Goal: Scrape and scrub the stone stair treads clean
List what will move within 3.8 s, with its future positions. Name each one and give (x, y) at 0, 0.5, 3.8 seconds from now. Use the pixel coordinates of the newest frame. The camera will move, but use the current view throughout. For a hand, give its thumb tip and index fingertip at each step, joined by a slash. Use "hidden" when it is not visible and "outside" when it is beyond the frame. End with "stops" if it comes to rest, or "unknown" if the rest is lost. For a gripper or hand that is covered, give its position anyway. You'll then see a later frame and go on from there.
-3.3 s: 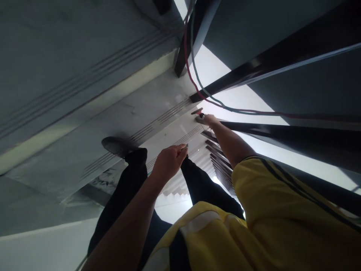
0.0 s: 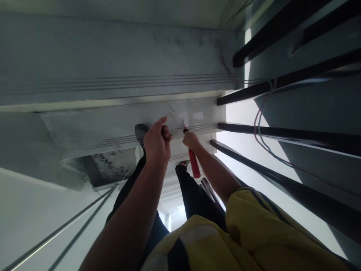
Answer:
red-handled scraper: (191, 151) (198, 157) (194, 157)
left hand: (164, 119)/(166, 118) (159, 142)/(162, 142) unknown
right hand: (189, 139)/(190, 132) (195, 153)/(193, 145) (188, 144)/(190, 137)

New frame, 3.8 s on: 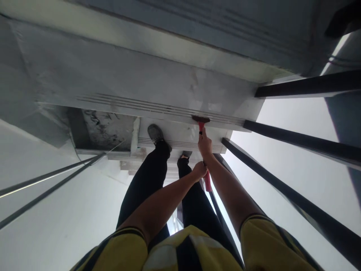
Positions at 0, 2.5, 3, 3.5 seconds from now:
red-handled scraper: (204, 153) (211, 155) (213, 150) (204, 149)
right hand: (201, 135)/(207, 127) (204, 131)/(211, 122) (206, 128)/(212, 121) (203, 131)/(208, 123)

